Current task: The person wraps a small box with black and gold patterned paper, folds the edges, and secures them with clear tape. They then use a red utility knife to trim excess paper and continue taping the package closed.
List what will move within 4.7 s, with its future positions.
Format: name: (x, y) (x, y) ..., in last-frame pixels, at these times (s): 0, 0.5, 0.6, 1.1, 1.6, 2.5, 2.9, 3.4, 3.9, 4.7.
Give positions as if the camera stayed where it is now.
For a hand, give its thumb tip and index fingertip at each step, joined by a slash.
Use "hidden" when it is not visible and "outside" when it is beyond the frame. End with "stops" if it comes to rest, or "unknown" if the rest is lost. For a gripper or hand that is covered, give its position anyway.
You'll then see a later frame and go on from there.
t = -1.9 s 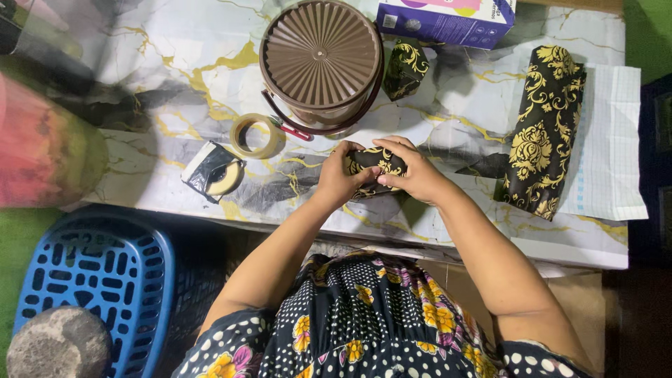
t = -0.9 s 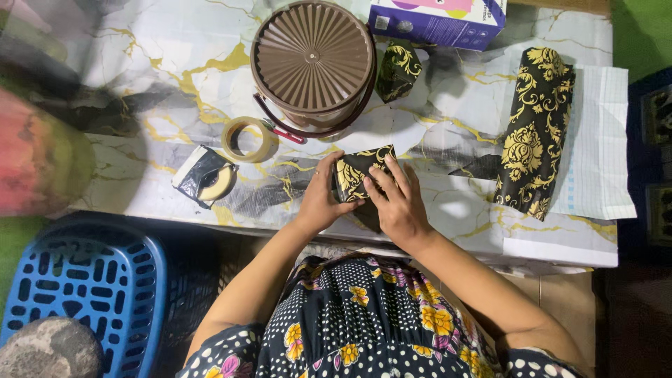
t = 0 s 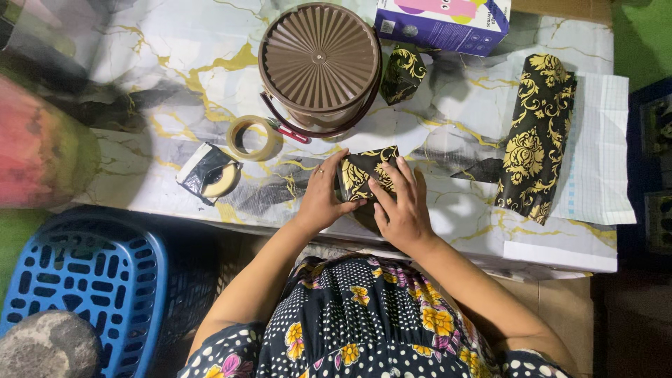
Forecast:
white tape roll: (216, 177) (216, 177) (216, 177) (216, 177) (216, 177) (216, 177) (223, 170) (230, 171) (275, 161) (245, 167)
red ribbon: hidden hidden hidden hidden hidden hidden hidden hidden (280, 149) (313, 174)
left hand: (362, 204)/(343, 148) (363, 205)/(342, 150) (363, 206)/(343, 151) (363, 204)/(341, 150) (361, 204)/(336, 147) (221, 190)/(205, 176) (190, 169)/(179, 162) (197, 173)/(195, 173) (189, 168)/(175, 160) (231, 175)/(232, 166)
right hand: (376, 206)/(371, 180) (372, 208)/(371, 175) (376, 209)/(373, 179) (374, 209)/(373, 176) (378, 205)/(383, 167) (317, 209)/(311, 197) (273, 208)/(253, 193) (243, 186)/(232, 178) (300, 184)/(287, 168) (325, 153)/(314, 139)

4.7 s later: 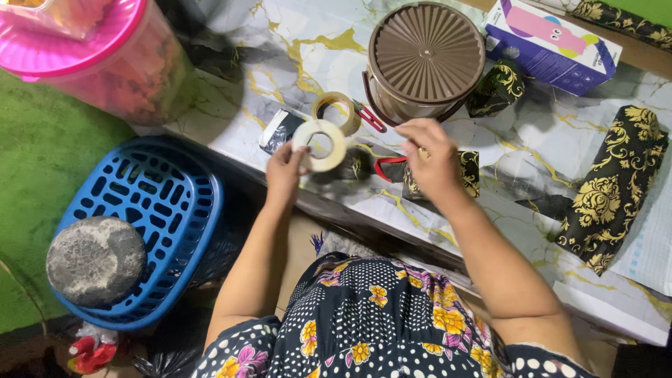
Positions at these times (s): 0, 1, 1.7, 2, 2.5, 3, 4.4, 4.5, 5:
red ribbon: (386, 165) (384, 159) (417, 166) (423, 168) (437, 173) (443, 170) (450, 183) stops
left hand: (303, 148)/(304, 141) (323, 147)/(328, 130) (401, 168)/(400, 162) (410, 172)/(409, 163) (425, 176)/(425, 175) (429, 179)/(434, 176) (434, 182)/(429, 178) (425, 179)/(421, 176) (441, 192)/(439, 167)
right hand: (403, 148)/(398, 132) (386, 149)/(388, 145) (432, 177)/(428, 168) (446, 177)/(439, 172) (446, 183)/(449, 177) (451, 188)/(446, 177) (453, 183)/(459, 180) (453, 181)/(459, 177) (449, 185)/(455, 179)

